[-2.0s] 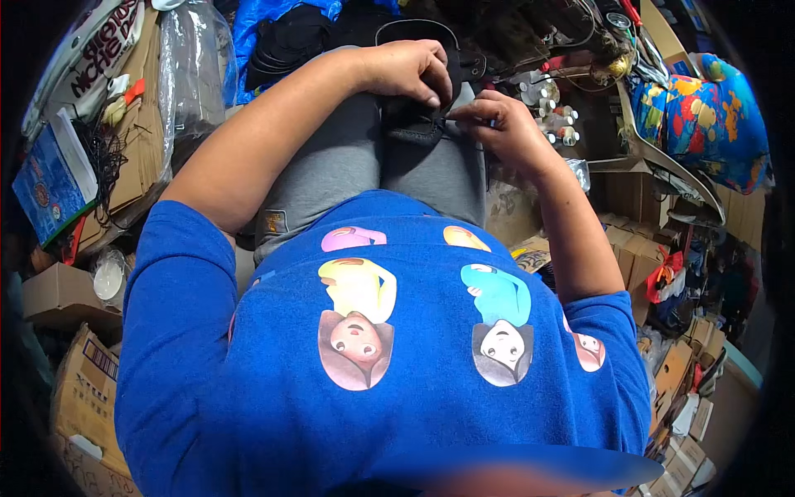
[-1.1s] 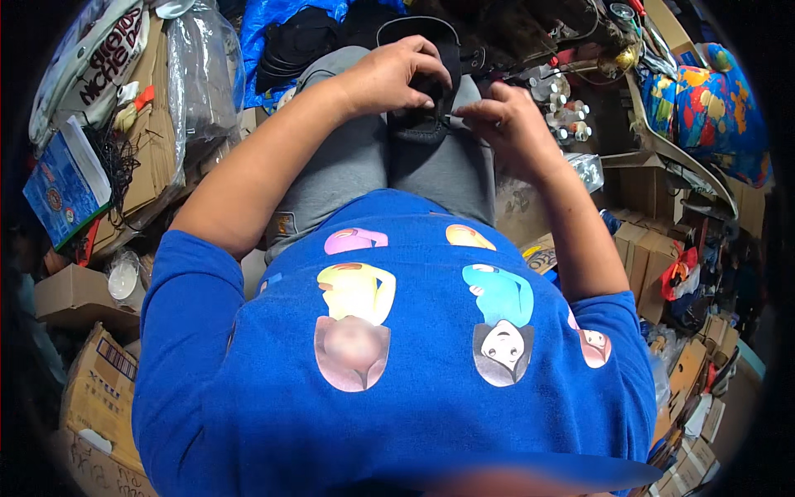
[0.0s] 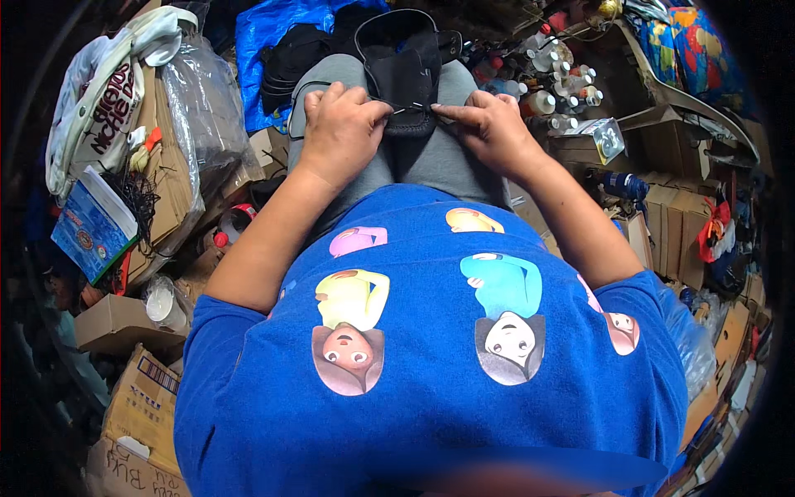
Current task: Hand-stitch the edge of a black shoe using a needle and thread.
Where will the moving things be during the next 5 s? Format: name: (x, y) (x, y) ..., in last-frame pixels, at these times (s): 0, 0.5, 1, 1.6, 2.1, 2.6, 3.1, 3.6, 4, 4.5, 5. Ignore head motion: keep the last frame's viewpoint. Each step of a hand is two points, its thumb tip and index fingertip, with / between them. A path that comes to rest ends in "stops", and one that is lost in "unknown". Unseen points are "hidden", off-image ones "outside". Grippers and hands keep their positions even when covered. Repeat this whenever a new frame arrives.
black shoe upper: (405, 75) (409, 74) (410, 71) (410, 69) (406, 66) (414, 61) (399, 73) (399, 73) (399, 73) (409, 78) (410, 77)
black thread: (308, 87) (457, 121) (455, 117) (320, 76) (438, 100) (463, 119) (443, 100) (431, 104) (445, 104) (441, 100) (438, 107)
metal sewing needle: (397, 112) hidden hidden (438, 95) (444, 93) (469, 51) (545, 75) (599, 100) (628, 119) (437, 96) (434, 102)
left hand: (379, 119)/(388, 108) (388, 113)/(397, 104) (399, 110)/(405, 103) (407, 110)/(404, 98) (394, 109)/(391, 99) (405, 101)/(411, 95) (312, 122)/(328, 109) (345, 103)/(359, 95) (150, 123)/(150, 117) (417, 101)/(415, 81) (423, 101)/(423, 89)
right hand: (465, 130)/(438, 111) (458, 102)/(438, 102) (456, 110)/(436, 102) (444, 107)/(435, 96) (454, 97)/(458, 97) (479, 61)/(479, 50) (496, 96)/(483, 92) (451, 114)/(456, 113) (583, 143)/(581, 134) (458, 91)/(447, 81) (454, 102)/(444, 93)

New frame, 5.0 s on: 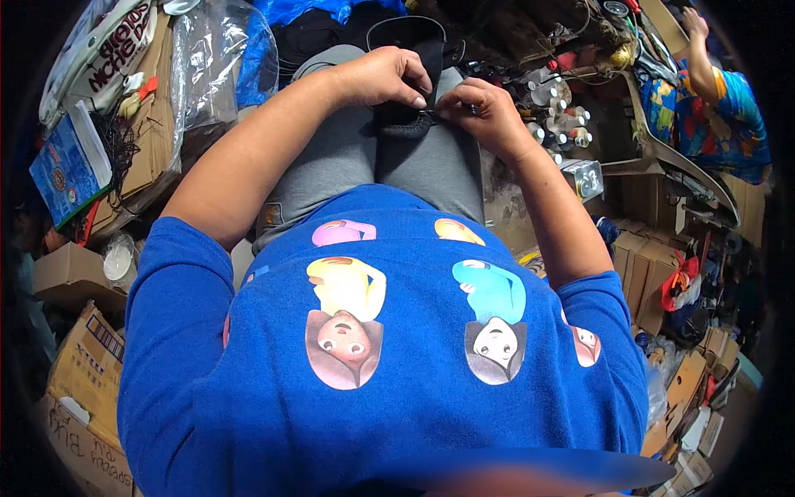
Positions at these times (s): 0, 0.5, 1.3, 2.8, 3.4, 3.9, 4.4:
black shoe upper: (412, 82) (414, 81) (412, 77) (403, 75) (414, 89) (410, 66) (410, 81)
black thread: (432, 117) (434, 123) (302, 74) (370, 91) (379, 87) (363, 86) (433, 122)
left hand: (419, 108)/(421, 97) (409, 113)/(429, 109) (395, 110)/(401, 74) (371, 51)/(345, 43) (377, 58)/(361, 41) (384, 36)/(371, 17) (433, 103)/(433, 84)
right hand: (449, 115)/(441, 104) (453, 124)/(435, 117) (435, 116)/(435, 107) (419, 105)/(427, 71) (430, 120)/(444, 124) (418, 98)/(436, 97) (439, 133)/(454, 135)

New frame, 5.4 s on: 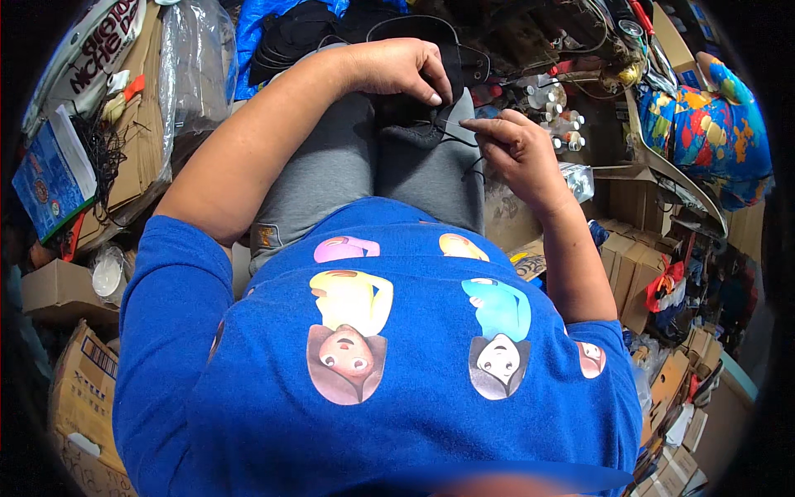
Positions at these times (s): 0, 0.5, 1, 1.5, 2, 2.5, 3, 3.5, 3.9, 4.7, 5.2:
black shoe upper: (420, 99) (420, 101) (416, 100) (415, 95) (417, 86) stops
black thread: (457, 138) (458, 137) (457, 137) (454, 133) (455, 138) (394, 106) (418, 116) (446, 133) (447, 134) (447, 136) (431, 127)
metal sewing needle: (450, 121) (448, 122) (447, 121) (441, 120) (424, 119) stops
left hand: (434, 108)/(446, 102) (434, 108)/(448, 102) (426, 113)/(446, 101) (421, 112)/(446, 102) (374, 99)/(405, 57) (342, 118)/(371, 111) (365, 106)/(387, 98) (383, 113)/(407, 111) (394, 117)/(409, 114) (398, 111)/(412, 108) (386, 121)/(401, 112)
right hand: (485, 143)/(469, 127) (479, 142)/(462, 124) (483, 136)/(464, 118) (485, 136)/(459, 117) (457, 133)/(449, 120) (455, 156)/(436, 130) (465, 145)/(441, 126) (471, 134)/(443, 120) (457, 135)/(440, 122) (456, 136)/(439, 119) (458, 143)/(444, 119)

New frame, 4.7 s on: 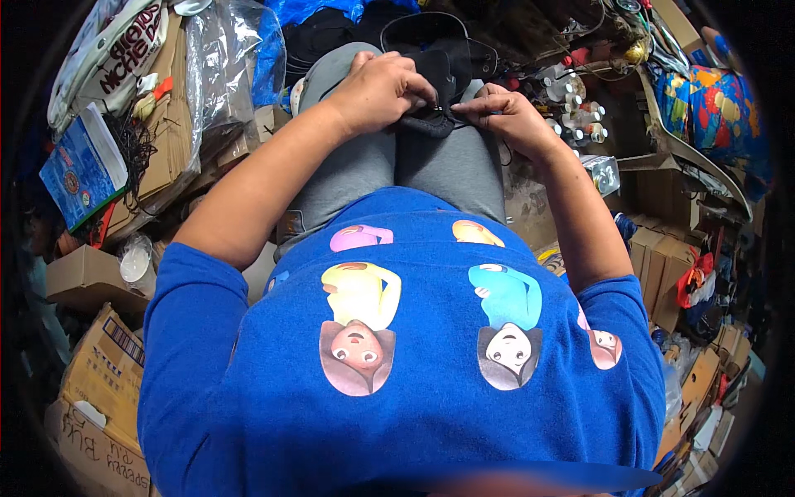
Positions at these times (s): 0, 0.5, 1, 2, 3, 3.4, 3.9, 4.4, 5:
black thread: (462, 123) (445, 115) (443, 114) (447, 113) (500, 154) (461, 119) (462, 119) (464, 124) (473, 133)
metal sewing needle: (440, 108) (436, 106) (433, 107) (424, 105) (458, 108) (472, 110) hidden hidden hidden
left hand: (413, 102)/(426, 98) (401, 111)/(415, 102) (401, 113)/(415, 103) (421, 77)/(425, 64) (431, 116)/(428, 104) (415, 105)/(415, 95) (424, 105)/(430, 97) (452, 111)/(425, 101) (456, 121)/(427, 104)
right hand: (471, 124)/(453, 108) (474, 130)/(457, 107) (464, 125)/(453, 106) (464, 126)/(453, 110) (450, 114)/(454, 110) (474, 116)/(477, 111) (481, 138)/(485, 130) (465, 140)/(471, 125) (471, 147)/(477, 133)

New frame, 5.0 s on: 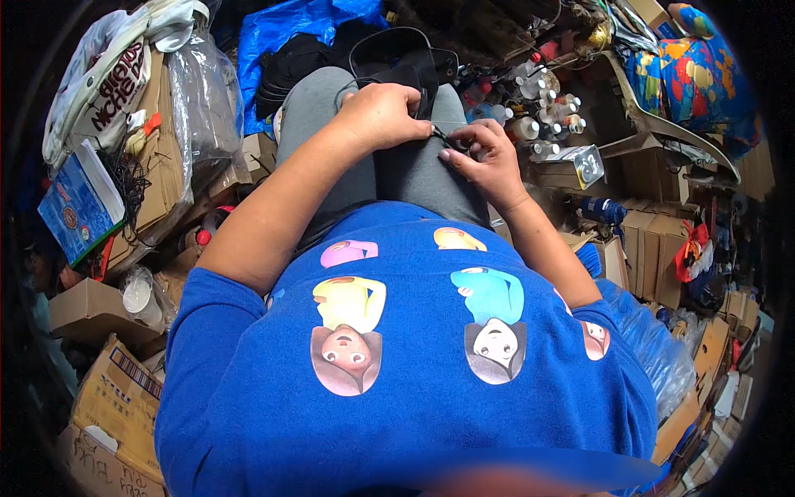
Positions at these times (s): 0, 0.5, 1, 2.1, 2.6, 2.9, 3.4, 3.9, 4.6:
black shoe upper: (402, 75) (401, 75) (401, 81) (396, 90) (402, 91) (401, 92) (400, 90) (402, 86) (396, 90)
black thread: (447, 140) (457, 148) (419, 122) (433, 122) (439, 128) (441, 133) stops
left hand: (429, 130)/(401, 118) (430, 133)/(400, 119) (381, 121)/(392, 116) (322, 100)/(330, 74) (411, 117)/(414, 99) (411, 121)/(416, 110) (409, 119)/(422, 111) (394, 122)/(422, 113) (348, 159)/(350, 137)
right hand: (447, 154)/(451, 139) (478, 117)/(481, 110) (451, 121)/(445, 118) (493, 132)/(489, 121) (446, 123)/(437, 113) (448, 127)/(437, 117) (442, 132)/(432, 121) (431, 128)/(428, 126) (498, 106)/(493, 123)

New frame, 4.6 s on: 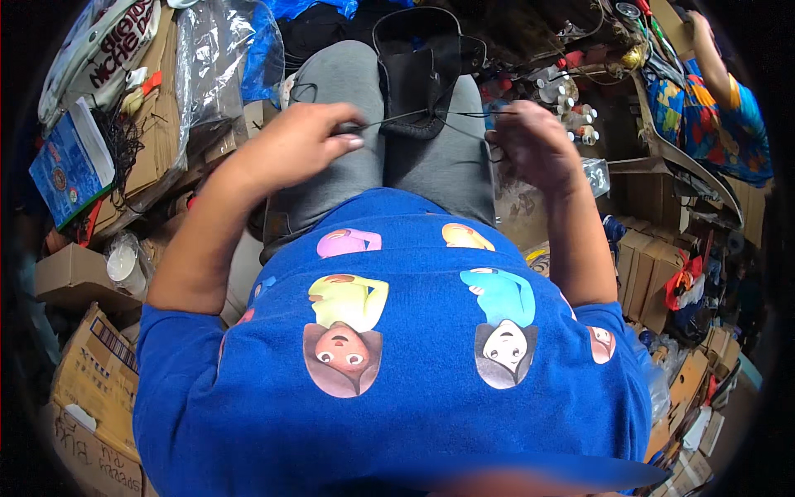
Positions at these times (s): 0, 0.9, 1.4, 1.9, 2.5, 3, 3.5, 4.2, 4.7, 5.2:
black thread: (455, 128) (459, 120) (365, 61) (366, 59) (459, 122) (461, 123) (452, 118) (453, 118) (412, 100) (447, 120)
metal sewing needle: hidden hidden hidden hidden (495, 117) (452, 108) (449, 109) (437, 107) (410, 107) (426, 108)
left hand: (357, 141)/(361, 116) (297, 10)/(311, 37) (418, 144)/(419, 121) (422, 145)/(427, 121) (418, 132)/(422, 114) (416, 91)/(440, 83) (420, 92)/(441, 81) (422, 97)/(443, 82) (371, 103)/(397, 92) (386, 102)/(404, 97)
right hand: (524, 109)/(515, 125) (516, 141)/(498, 149) (454, 124)/(460, 105) (447, 112)/(466, 105) (509, 137)/(516, 135) (484, 126)/(469, 111) (477, 120)/(466, 112) (458, 117)/(447, 107) (463, 143)/(443, 116) (487, 122)/(449, 106)

